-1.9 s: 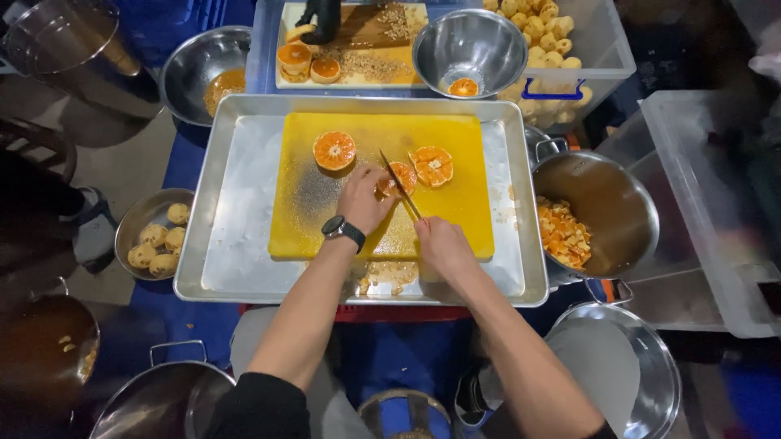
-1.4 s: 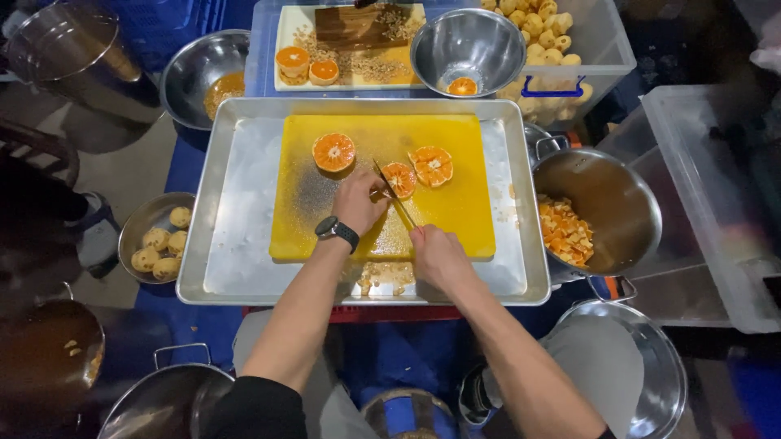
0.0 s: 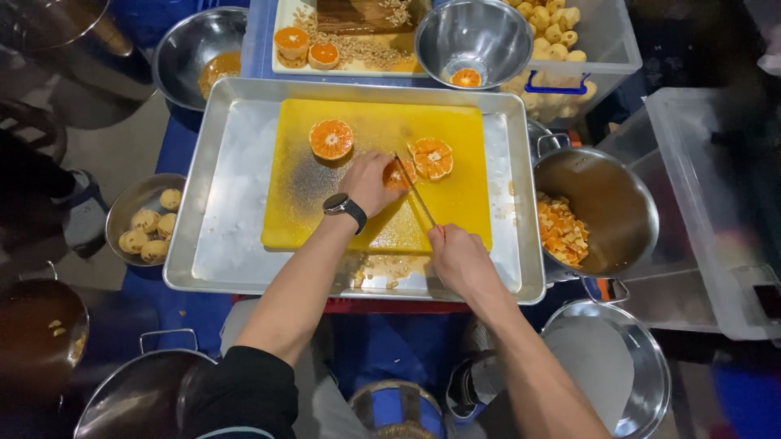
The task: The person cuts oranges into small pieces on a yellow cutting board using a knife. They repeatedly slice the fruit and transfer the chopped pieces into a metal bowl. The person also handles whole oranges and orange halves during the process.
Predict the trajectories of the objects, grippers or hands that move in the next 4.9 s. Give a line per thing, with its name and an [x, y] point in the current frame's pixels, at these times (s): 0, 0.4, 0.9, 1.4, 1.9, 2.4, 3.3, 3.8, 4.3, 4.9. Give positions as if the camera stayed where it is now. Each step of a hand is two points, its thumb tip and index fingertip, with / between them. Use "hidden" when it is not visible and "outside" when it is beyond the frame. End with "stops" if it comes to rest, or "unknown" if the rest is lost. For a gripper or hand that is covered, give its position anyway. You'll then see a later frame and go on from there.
knife with red handle: [430, 217] [419, 202] [421, 226] [430, 226] [469, 195] [449, 219] [618, 240] [623, 232] [497, 226] [465, 243]
orange slice: [399, 173] [398, 173] [397, 173] [398, 173] [427, 154] [421, 144] hidden hidden hidden hidden
left hand: [403, 193]/[393, 161] [403, 190]/[395, 161] [394, 196]/[386, 179] [393, 193]/[386, 178] [432, 144]/[416, 134] [433, 143]/[429, 141] [603, 166]/[591, 149] [485, 129]/[481, 114] [438, 176]/[435, 167] [431, 166]/[434, 156]
right hand: [434, 225]/[435, 244] [423, 209]/[424, 228] [425, 232]/[425, 249] [436, 232]/[436, 250] [467, 200]/[464, 217] [452, 206]/[441, 229] [614, 240]/[600, 258] [619, 241]/[600, 250] [505, 231]/[492, 234] [470, 248]/[456, 256]

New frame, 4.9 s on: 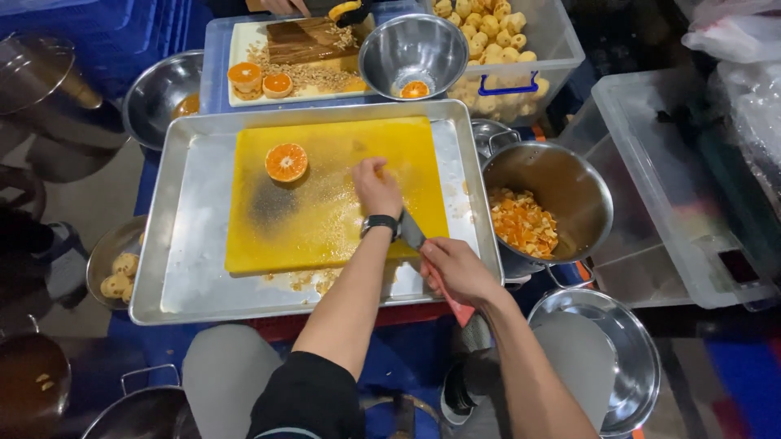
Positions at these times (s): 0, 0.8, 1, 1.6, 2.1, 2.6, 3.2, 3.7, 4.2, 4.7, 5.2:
knife with red handle: [421, 246] [563, 240] [554, 233] [528, 209] [446, 219] [385, 241] [374, 233] [374, 237] [368, 231] [364, 232] [360, 223]
orange slice: [287, 161] [287, 161] [287, 161] [276, 165] [304, 175] [345, 185] stops
left hand: [386, 177]/[385, 167] [530, 180]/[535, 164] [479, 165]/[493, 141] [306, 156]/[310, 130] [307, 197]/[283, 168] [352, 209]/[330, 180] [350, 208]/[342, 185] [350, 207]/[344, 183] [351, 209]/[345, 185] [347, 204]/[337, 183] [342, 208]/[333, 193]
right hand: [426, 250]/[415, 259] [567, 251]/[562, 255] [555, 246]/[553, 262] [539, 231]/[530, 247] [448, 239]/[446, 251] [385, 258]/[388, 257] [378, 239]/[382, 255] [379, 243]/[381, 262] [371, 235]/[371, 259] [367, 238]/[373, 255] [363, 228]/[371, 244]

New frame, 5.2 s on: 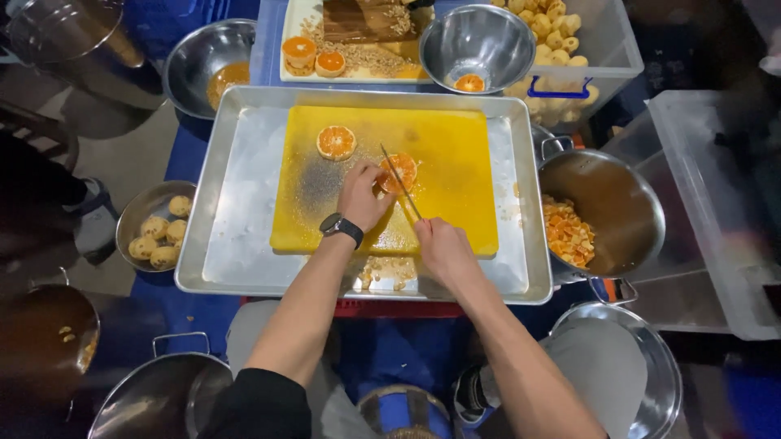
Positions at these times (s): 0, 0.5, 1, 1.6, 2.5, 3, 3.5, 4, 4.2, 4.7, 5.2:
knife with red handle: [416, 212] [409, 212] [476, 249] [466, 219] [451, 220] [453, 215] [456, 219] [439, 213] [456, 240] [434, 222] [458, 225]
orange slice: [398, 173] [397, 172] [403, 181] [423, 176] [425, 176] [425, 175] [422, 177] [423, 176] [423, 177] [426, 178] [440, 172]
left hand: [393, 195]/[387, 179] [391, 199]/[385, 178] [394, 203]/[401, 171] [428, 205]/[408, 171] [428, 196]/[421, 164] [427, 197]/[422, 166] [424, 196]/[415, 172] [422, 195]/[416, 174] [419, 196]/[410, 175] [413, 198]/[408, 182] [408, 196]/[406, 185]
right hand: [421, 218]/[423, 235] [413, 217]/[414, 234] [481, 251]/[474, 277] [469, 226]/[462, 243] [454, 226]/[451, 245] [455, 218]/[451, 238] [458, 225]/[452, 250] [443, 218]/[442, 236] [460, 246]/[459, 266] [437, 227]/[437, 246] [463, 226]/[458, 249]

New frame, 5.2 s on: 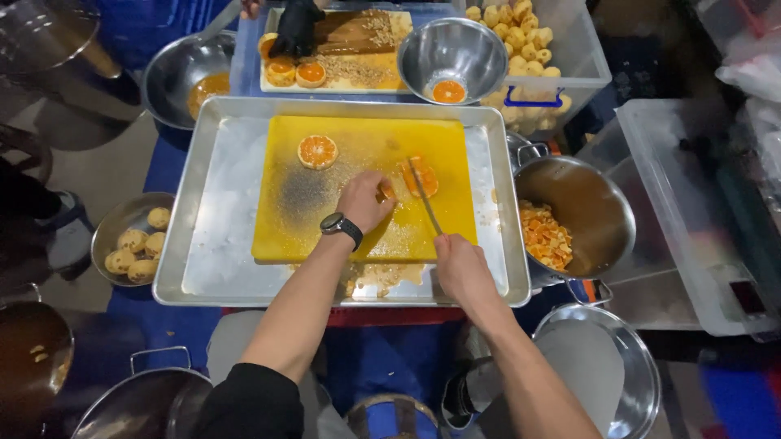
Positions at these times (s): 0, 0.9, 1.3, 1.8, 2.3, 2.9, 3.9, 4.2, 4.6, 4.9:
knife with red handle: [438, 229] [411, 236] [391, 237] [375, 214] [380, 235] [366, 229] [407, 221] [397, 231] [391, 223] [391, 235]
orange slice: [317, 151] [347, 186] [346, 193] [343, 196] [346, 192] [347, 191] [364, 191] stops
left hand: [389, 202]/[387, 192] [345, 202]/[351, 166] [355, 211]/[344, 184] [351, 209]/[344, 187] [350, 209]/[342, 189] [342, 211]/[336, 199] [373, 212]/[352, 184] [375, 206]/[361, 180] [373, 208]/[359, 182] [367, 209]/[357, 187]
right hand: [443, 230]/[439, 253] [418, 239]/[416, 257] [394, 241]/[399, 260] [377, 219]/[384, 233] [380, 241]/[391, 255] [369, 235]/[377, 248] [405, 227]/[409, 245] [400, 234]/[402, 254] [390, 228]/[396, 246] [391, 238]/[396, 256]

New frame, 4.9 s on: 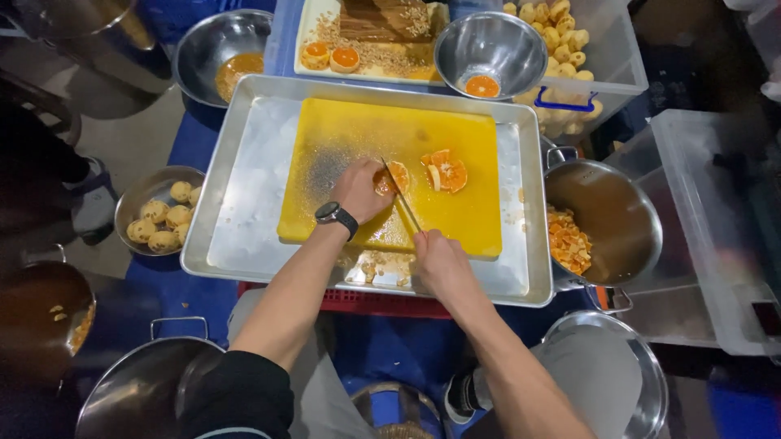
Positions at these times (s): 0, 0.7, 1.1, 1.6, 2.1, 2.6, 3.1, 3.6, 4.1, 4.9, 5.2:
knife with red handle: [417, 226] [424, 242] [414, 231] [499, 221] [486, 214] [492, 226] [488, 222] [488, 224] [490, 225] [477, 226] [467, 219]
orange slice: [444, 172] [444, 172] [444, 172] [444, 172] [455, 172] [448, 174] [448, 174] [448, 174] [450, 173] [452, 156] [434, 149]
orange slice: [392, 178] [391, 179] [393, 179] [418, 172] [450, 172] [434, 181] [433, 181] [435, 180] [445, 176] [452, 160] [433, 149]
left hand: [393, 198]/[385, 175] [387, 199]/[377, 186] [386, 200]/[376, 188] [428, 186]/[413, 165] [439, 181]/[447, 146] [417, 202]/[416, 173] [411, 188]/[414, 169] [416, 190]/[416, 191] [425, 183]/[429, 182] [457, 163]/[450, 150] [439, 144]/[428, 130]
right hand: [418, 228]/[420, 247] [425, 247]/[428, 267] [414, 233]/[417, 252] [494, 226]/[493, 247] [484, 220]/[478, 237] [494, 231]/[485, 246] [489, 227]/[481, 245] [493, 230]/[482, 246] [495, 230]/[483, 248] [479, 225]/[466, 250] [471, 211]/[458, 233]

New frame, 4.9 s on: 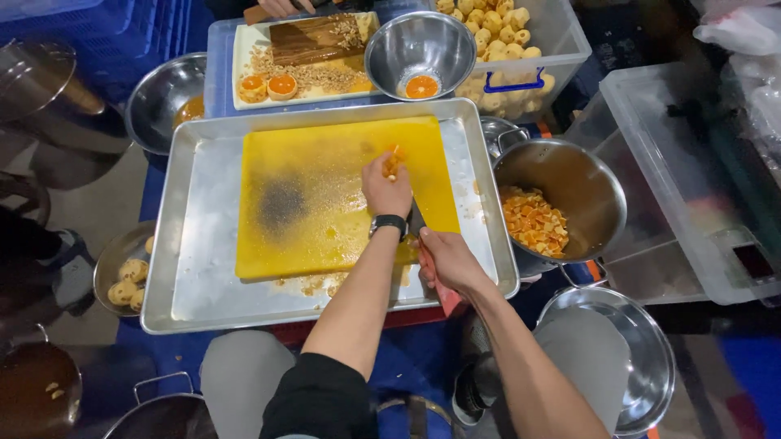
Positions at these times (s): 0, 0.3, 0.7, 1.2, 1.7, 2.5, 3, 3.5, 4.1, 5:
knife with red handle: [421, 232] [407, 227] [522, 211] [593, 243] [589, 238] [446, 227] [433, 236] [616, 258] [626, 225] [587, 212]
orange slice: [393, 165] [372, 161] [491, 115] hidden hidden hidden hidden hidden hidden hidden
orange slice: [389, 169] [366, 163] [492, 121] hidden hidden hidden hidden hidden hidden hidden
left hand: [401, 170]/[391, 158] [377, 155]/[365, 143] [504, 112]/[493, 96] [555, 172]/[553, 160] [411, 154]/[418, 146] [360, 181]/[362, 168] [401, 159]/[399, 148] [555, 189]/[553, 185] [524, 233]/[534, 221] [540, 190]/[545, 188]
right hand: [423, 230]/[414, 259] [409, 218]/[401, 243] [527, 205]/[505, 221] [596, 246]/[583, 260] [589, 241]/[575, 262] [450, 226]/[442, 231] [439, 236]/[427, 247] [625, 262]/[608, 266] [632, 221]/[619, 224] [589, 214]/[582, 215]

